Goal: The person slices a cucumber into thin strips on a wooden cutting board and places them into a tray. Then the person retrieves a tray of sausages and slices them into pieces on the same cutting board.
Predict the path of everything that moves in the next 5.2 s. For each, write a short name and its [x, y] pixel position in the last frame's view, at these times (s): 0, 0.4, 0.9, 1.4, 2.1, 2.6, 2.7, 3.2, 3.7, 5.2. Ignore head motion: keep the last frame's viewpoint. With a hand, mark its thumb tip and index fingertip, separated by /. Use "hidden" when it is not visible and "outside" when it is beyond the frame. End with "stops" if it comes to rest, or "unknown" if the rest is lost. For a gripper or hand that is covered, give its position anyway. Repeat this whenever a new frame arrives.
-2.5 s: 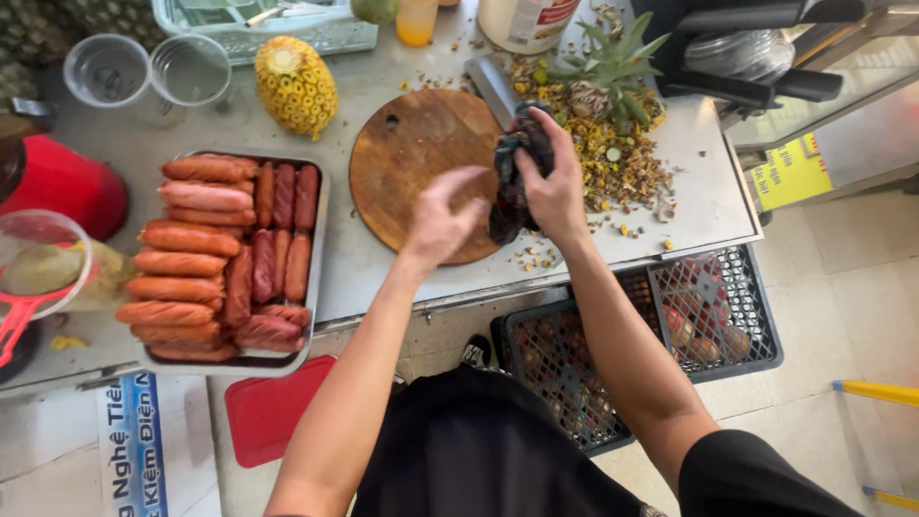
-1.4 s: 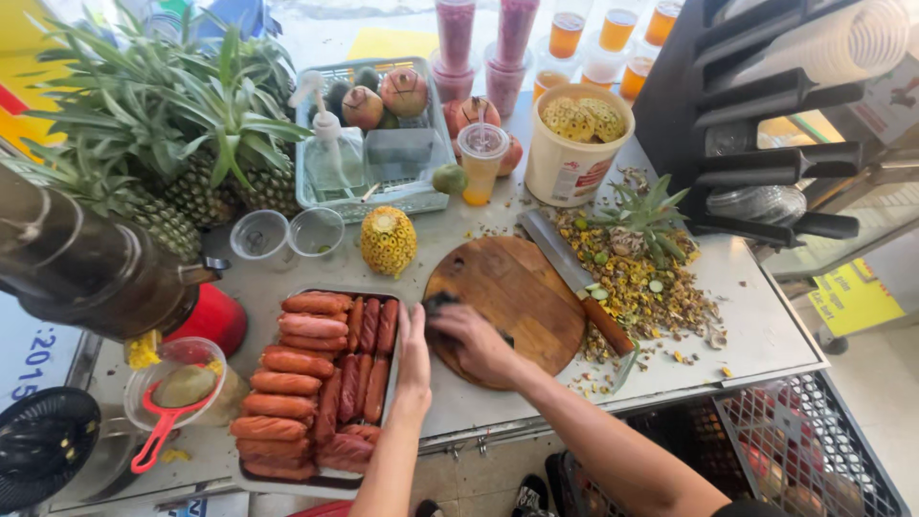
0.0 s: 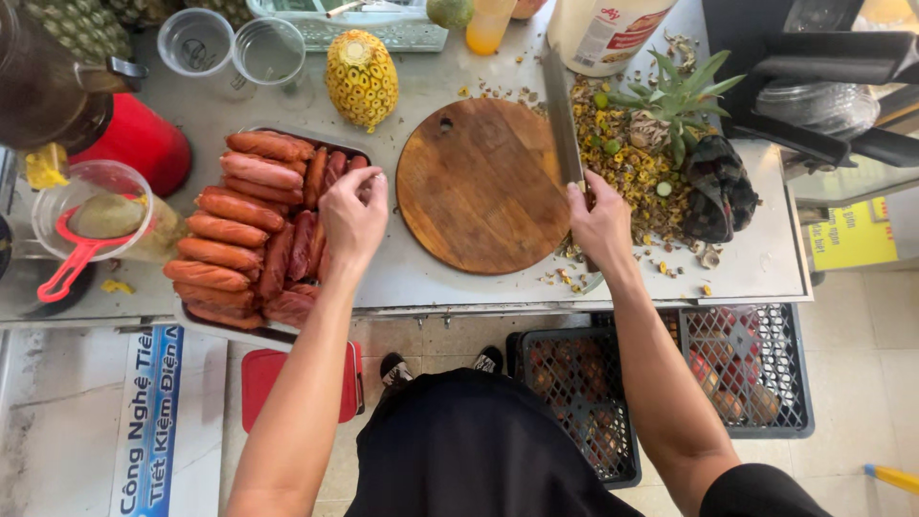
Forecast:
cleaver with wooden handle: [566, 144] [546, 149] [544, 141] [549, 104] [517, 159] [493, 191] [491, 184] [487, 167] [488, 173] [478, 187]
pale pink sausage: [261, 171] [261, 171] [261, 171] [261, 171] [227, 117] [462, 158] [465, 157] [459, 137] [459, 127] [447, 112]
left hand: [380, 174]/[377, 169] [464, 190]/[463, 178] [456, 201]/[454, 189] [408, 204]/[402, 192] [336, 180]/[301, 132] [483, 220]/[471, 183] [482, 217]/[475, 186] [484, 210]/[478, 179] [480, 209]/[475, 178] [474, 211]/[459, 167]
right hand: [572, 191]/[580, 169] [554, 199]/[554, 181] [542, 198]/[546, 193] [544, 147]/[550, 143] [519, 211]/[522, 212] [504, 255]/[512, 226] [506, 245]/[512, 223] [513, 230]/[511, 233] [511, 247]/[511, 249] [502, 258]/[503, 266]

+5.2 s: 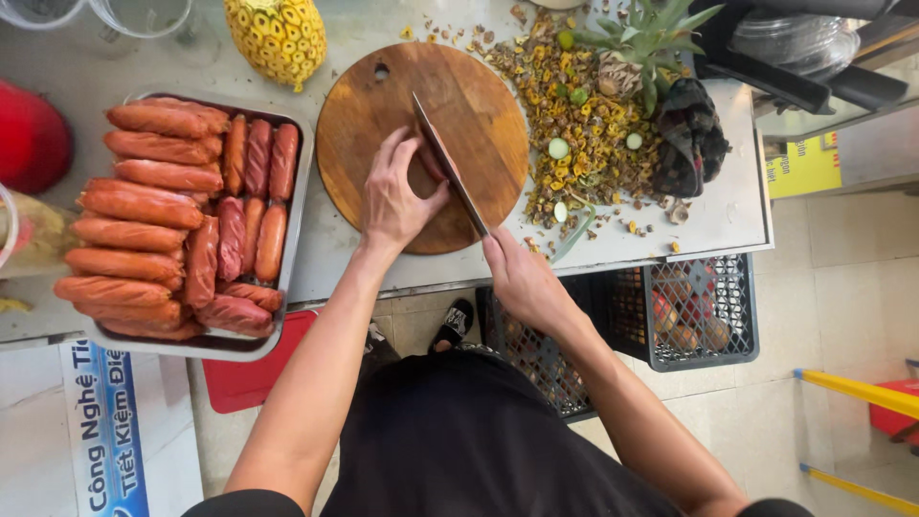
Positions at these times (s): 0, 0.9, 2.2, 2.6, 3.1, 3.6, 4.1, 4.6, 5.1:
cleaver with wooden handle: [455, 175] [463, 141] [479, 158] [481, 161] [471, 164] [463, 166] [479, 206] [474, 195] [479, 216]
pale pink sausage: [432, 158] [483, 199] stops
dark red sausage: [283, 161] [267, 99] [459, 157] [458, 159] [457, 167] [453, 171] [453, 174] [453, 180] [446, 174]
left hand: [445, 183]/[418, 137] [274, 105]/[261, 89] [455, 174]/[448, 150] [465, 172]/[451, 158] [457, 176]/[445, 158] [453, 183]/[447, 163] [453, 186]/[448, 167] [453, 194]/[448, 173] [447, 185]/[438, 165]
right hand: [489, 238]/[490, 240] [497, 196]/[495, 220] [506, 217]/[501, 221] [510, 222]/[507, 213] [500, 226]/[498, 216] [492, 232]/[490, 222] [507, 274]/[505, 264] [500, 261]/[501, 255] [504, 278]/[503, 271]

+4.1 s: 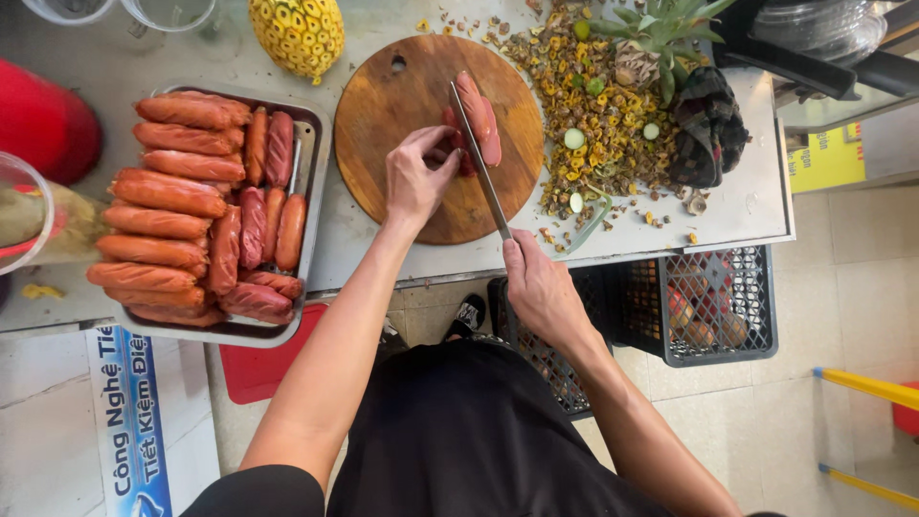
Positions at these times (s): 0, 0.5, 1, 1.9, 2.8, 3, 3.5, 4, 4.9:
cleaver with wooden handle: [484, 172] [479, 160] [483, 184] [494, 191] [524, 175] [503, 175] [504, 161] [495, 151] [493, 175]
pale pink sausage: [481, 119] [481, 119] [481, 119] [481, 119] [543, 155] [558, 142] stops
dark red sausage: [458, 141] [458, 146] [451, 139] [489, 157] [526, 159] [546, 162] stops
dark red sausage: [279, 148] [279, 148] [279, 148] [313, 169] [318, 149] [439, 170] [484, 160] [483, 156] [478, 172]
left hand: [458, 153]/[452, 132] [457, 160]/[453, 138] [451, 151]/[443, 129] [331, 174]/[303, 167] [327, 144]/[301, 133] [442, 148]/[422, 144] [476, 161]/[465, 143] [478, 159]/[469, 140] [476, 178]/[467, 155]
right hand: [510, 245]/[508, 236] [504, 230]/[504, 227] [507, 249]/[505, 244] [532, 248]/[529, 252] [549, 236]/[545, 234] [536, 237]/[529, 235] [532, 226]/[526, 220] [523, 219]/[519, 211] [519, 247]/[518, 244]

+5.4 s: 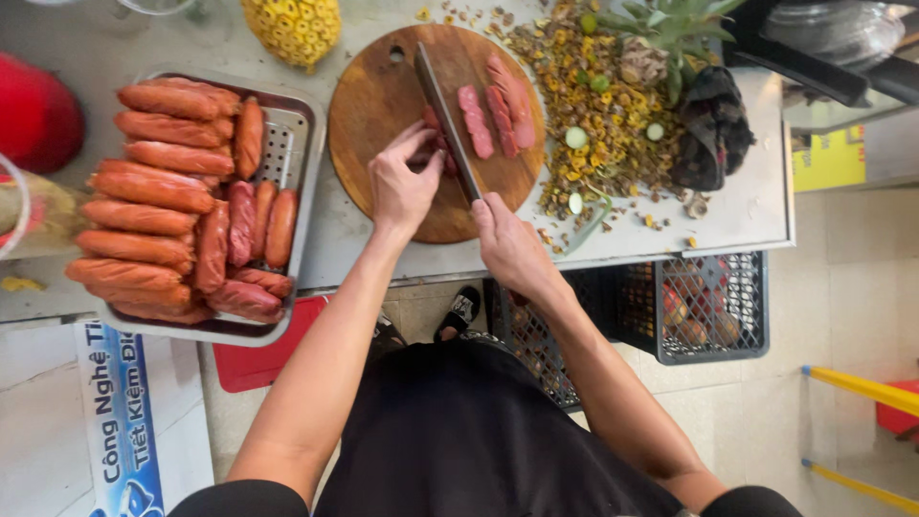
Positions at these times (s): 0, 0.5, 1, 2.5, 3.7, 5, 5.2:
cleaver with wooden handle: [452, 135] [478, 202] [466, 175] [402, 127] [445, 150] [447, 172] [451, 186]
dark red sausage: [439, 139] [422, 130] [379, 139] [435, 102] stops
orange scored sausage: [171, 101] [171, 101] [171, 101] [171, 101] [399, 171] [409, 168] [413, 170]
left hand: [440, 151]/[433, 131] [409, 144]/[391, 119] [390, 144]/[377, 133] [304, 104]/[288, 93] [437, 171]/[412, 135] [430, 176]/[416, 143] [431, 181]/[418, 147]
right hand: [481, 206]/[484, 215] [515, 265]/[509, 261] [503, 234]/[499, 237] [445, 189]/[438, 199] [475, 208]/[473, 209] [477, 238]/[478, 235] [481, 250]/[481, 246]

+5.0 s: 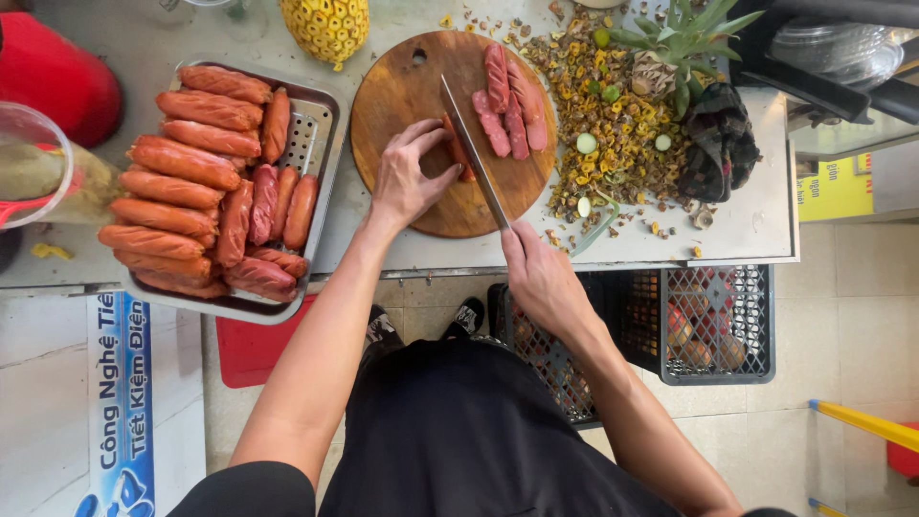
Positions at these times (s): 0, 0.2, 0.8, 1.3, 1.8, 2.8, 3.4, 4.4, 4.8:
cleaver with wooden handle: [480, 162] [483, 177] [477, 162] [462, 147] [488, 202] [462, 137] [423, 143] [452, 140] [447, 150]
orange scored sausage: [457, 148] [458, 151] [462, 152] [458, 153] [431, 129] [410, 123] [414, 96] stops
orange scored sausage: [224, 83] [224, 83] [224, 83] [224, 83] [224, 83] [224, 83] [199, 121] [413, 163] [419, 149]
left hand: [456, 168]/[446, 133] [457, 172]/[447, 137] [457, 176]/[448, 142] [456, 175]/[442, 139] [431, 151]/[419, 137] [430, 100]/[411, 81] [271, 94]/[240, 81] [445, 174]/[405, 119] [432, 169]/[413, 140]
right hand: [506, 230]/[504, 228] [510, 242]/[507, 239] [503, 231]/[501, 236] [492, 220]/[491, 221] [527, 265]/[521, 259] [488, 197]/[479, 204] [473, 211]/[463, 203] [477, 198]/[470, 205] [478, 214]/[477, 205]

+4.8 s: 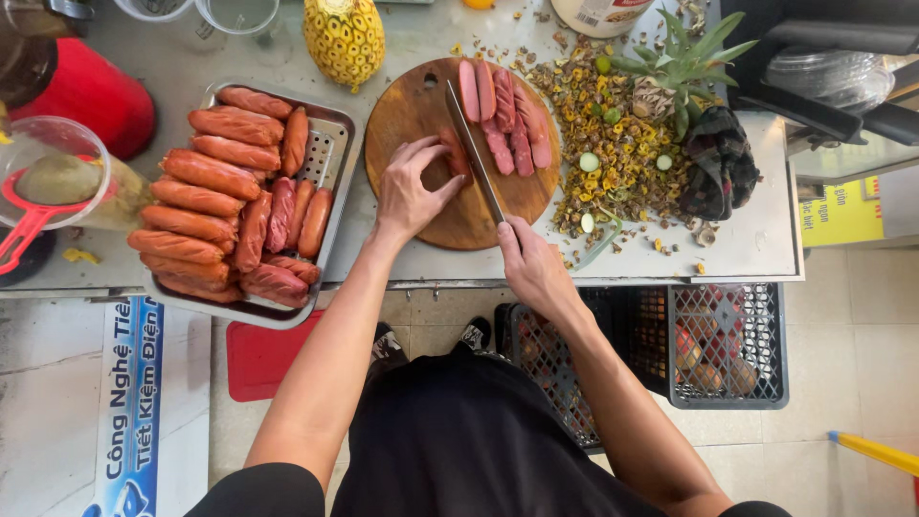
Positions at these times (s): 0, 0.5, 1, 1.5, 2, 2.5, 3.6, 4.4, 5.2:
cleaver with wooden handle: [478, 162] [477, 162] [469, 159] [480, 191] [480, 178] [472, 159] [473, 230] [420, 147] [363, 165]
orange scored sausage: [455, 155] [458, 161] [456, 159] [456, 158] [461, 156] [460, 162] [394, 144] [365, 80] [405, 73]
left hand: [460, 180]/[445, 150] [460, 190]/[448, 142] [459, 189]/[450, 142] [460, 188]/[451, 144] [462, 189]/[454, 147] [463, 191]/[456, 148] [398, 152]/[384, 121] [382, 102]/[366, 74] [244, 132]/[165, 99]
right hand: [502, 225]/[500, 218] [500, 228]/[500, 219] [495, 227]/[492, 219] [501, 257]/[502, 249] [499, 246]/[500, 241] [491, 230]/[492, 231] [513, 284]/[507, 284] [451, 208]/[443, 223] [413, 217]/[415, 238]

